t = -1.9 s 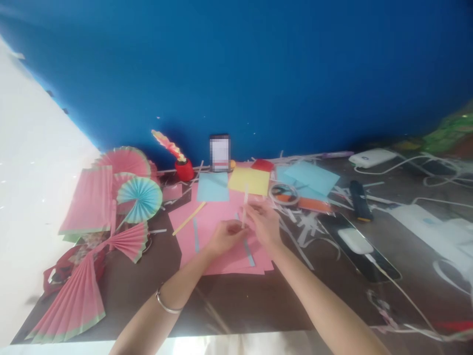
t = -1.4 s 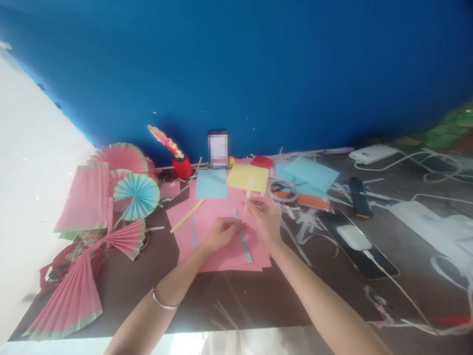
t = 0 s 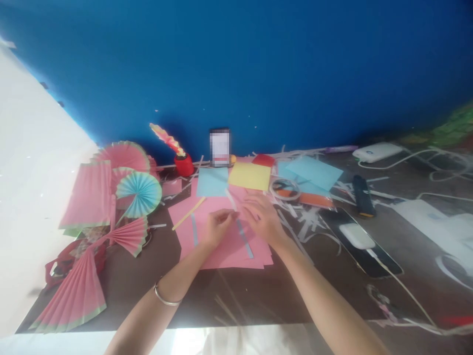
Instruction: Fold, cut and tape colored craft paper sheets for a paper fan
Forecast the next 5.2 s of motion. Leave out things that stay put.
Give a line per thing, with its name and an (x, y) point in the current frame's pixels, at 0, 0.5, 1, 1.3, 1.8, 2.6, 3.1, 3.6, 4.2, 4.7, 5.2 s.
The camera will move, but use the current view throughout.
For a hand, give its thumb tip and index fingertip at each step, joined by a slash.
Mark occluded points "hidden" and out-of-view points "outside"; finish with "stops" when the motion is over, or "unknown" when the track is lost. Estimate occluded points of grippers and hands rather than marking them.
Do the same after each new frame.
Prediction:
pink paper sheet with blue borders: (224, 246) (224, 246) (224, 246) (224, 246) (224, 246) (224, 246) (224, 246) (265, 263) (252, 245) (226, 236) (209, 226)
yellow paper strip: (231, 199) (221, 200) (219, 200) (222, 202) (241, 201) (222, 211) (232, 212) (263, 216) (326, 205) (261, 232) (215, 207)
left hand: (236, 213)/(239, 215) (234, 215)/(239, 214) (233, 216)/(237, 215) (233, 215)/(236, 216) (217, 208)/(214, 214) (216, 211)/(211, 216) (221, 210)/(228, 217) (251, 230)/(248, 228) (231, 220)/(231, 214) (215, 213)/(213, 205) (205, 205)/(211, 205)
right hand: (244, 208)/(239, 207) (239, 213)/(233, 216) (239, 210)/(236, 214) (246, 204)/(244, 205) (296, 188)/(293, 188) (251, 205)/(245, 203) (246, 205)/(244, 206) (276, 188)/(274, 195) (332, 179)/(318, 197) (224, 214)/(232, 218) (203, 203)/(216, 211)

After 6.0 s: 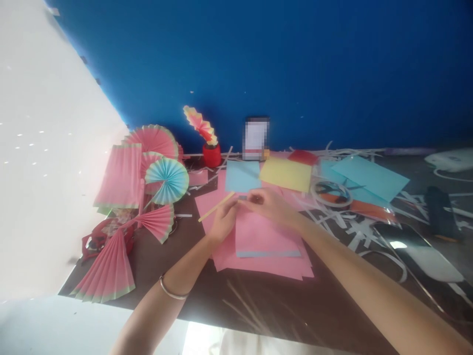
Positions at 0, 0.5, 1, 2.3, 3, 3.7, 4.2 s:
left hand: (239, 203)/(247, 203) (240, 200)/(246, 209) (239, 201)/(238, 214) (242, 201)/(240, 213) (238, 198)/(242, 195) stops
right hand: (241, 199)/(250, 209) (242, 202)/(249, 210) (242, 200)/(252, 210) (242, 202)/(248, 210) (252, 199)/(256, 207) (248, 200)/(253, 209) (258, 203)/(260, 209)

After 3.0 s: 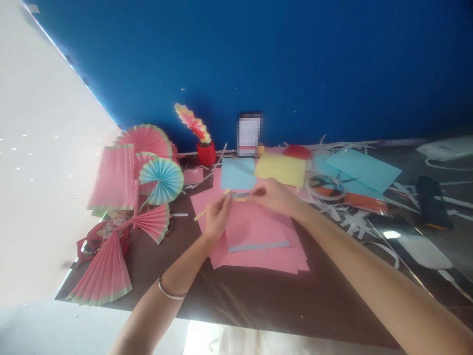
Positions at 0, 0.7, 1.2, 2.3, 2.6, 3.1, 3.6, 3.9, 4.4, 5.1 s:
yellow paper strip: (243, 199) (242, 198) (248, 202) (252, 202) (250, 204) (248, 201) (247, 200) (247, 201) (248, 201) (252, 203)
left hand: (232, 196)/(237, 192) (232, 196)/(234, 190) (236, 198)/(236, 193) (247, 217)/(246, 199) (253, 224)/(245, 202) stops
right hand: (246, 196)/(251, 203) (242, 197)/(247, 205) (252, 200)/(254, 206) (254, 203)/(261, 210) (253, 203)/(259, 207) (252, 205)/(258, 205) (252, 205)/(256, 206) (253, 206)/(258, 207) (256, 202)/(261, 203) (263, 200)/(269, 201)

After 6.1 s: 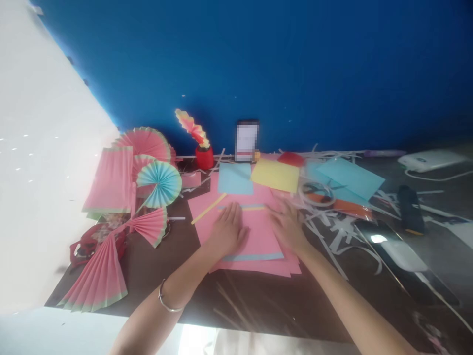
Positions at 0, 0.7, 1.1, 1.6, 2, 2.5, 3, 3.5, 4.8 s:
pink paper sheet with blue borders: (252, 233) (252, 233) (251, 236) (251, 235) (247, 231) (252, 226) (260, 251) (267, 274) (251, 227)
yellow paper strip: (209, 209) (218, 202) (218, 202) (224, 199) (230, 202) (205, 207) (220, 205) (243, 234) (197, 198)
left hand: (246, 227)/(240, 207) (217, 206)/(213, 203) (213, 201)/(212, 202) (224, 209)/(222, 201) (222, 208)/(223, 203) (219, 200)/(222, 198) (237, 211)/(238, 209) (251, 229)/(252, 230) (210, 197)/(208, 194)
right hand: (270, 212)/(263, 206) (261, 227)/(256, 212) (261, 226)/(257, 213) (262, 225)/(264, 203) (265, 220)/(267, 202) (273, 214)/(271, 206) (270, 220)/(263, 222) (266, 222)/(261, 220) (256, 229)/(253, 214)

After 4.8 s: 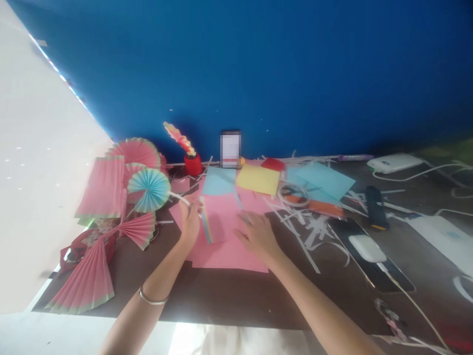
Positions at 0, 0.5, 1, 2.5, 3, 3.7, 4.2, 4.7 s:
pink paper sheet with blue borders: (225, 223) (229, 240) stops
yellow paper strip: (183, 200) (212, 209) (219, 212) (248, 208) (235, 210) (223, 216) stops
left hand: (195, 199)/(194, 197) (209, 202)/(215, 192) (225, 213)/(230, 208) (235, 233)/(237, 237) (232, 231)/(235, 234) (232, 236)/(235, 236) stops
right hand: (238, 228)/(235, 215) (234, 228)/(230, 221) (236, 223)/(239, 223) (245, 216)/(246, 219) (241, 230)/(235, 228) (240, 232)/(234, 232) stops

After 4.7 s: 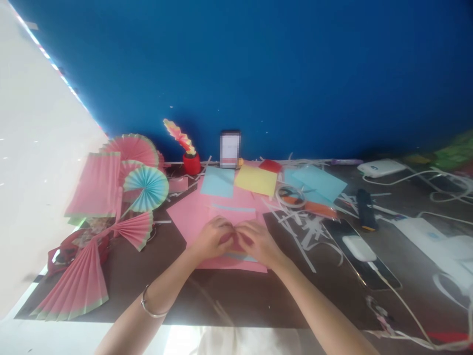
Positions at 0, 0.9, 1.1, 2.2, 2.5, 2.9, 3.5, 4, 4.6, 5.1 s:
pink paper sheet with blue borders: (234, 245) (234, 245) (234, 245) (234, 245) (234, 245) (234, 245) (235, 235) (235, 235) (235, 235) (233, 229)
yellow paper strip: (220, 214) (219, 212) (219, 212) (231, 230) (226, 230) (258, 226) (224, 212) (224, 212) (224, 213) (223, 209)
left hand: (232, 238)/(235, 239) (230, 235)/(235, 237) (231, 235)/(236, 237) (222, 233)/(224, 239) (220, 227)/(226, 236) (215, 212)/(211, 211) (217, 210)/(222, 207) (216, 212)/(222, 208) (219, 211)/(223, 209) (214, 207)/(218, 207)
right hand: (239, 233)/(233, 234) (239, 232)/(234, 232) (239, 231)/(235, 234) (273, 194)/(268, 183) (231, 230)/(226, 229) (244, 205)/(241, 213) (220, 209)/(229, 221) (221, 209)/(228, 220) (221, 210)/(230, 220) (226, 207)/(232, 217)

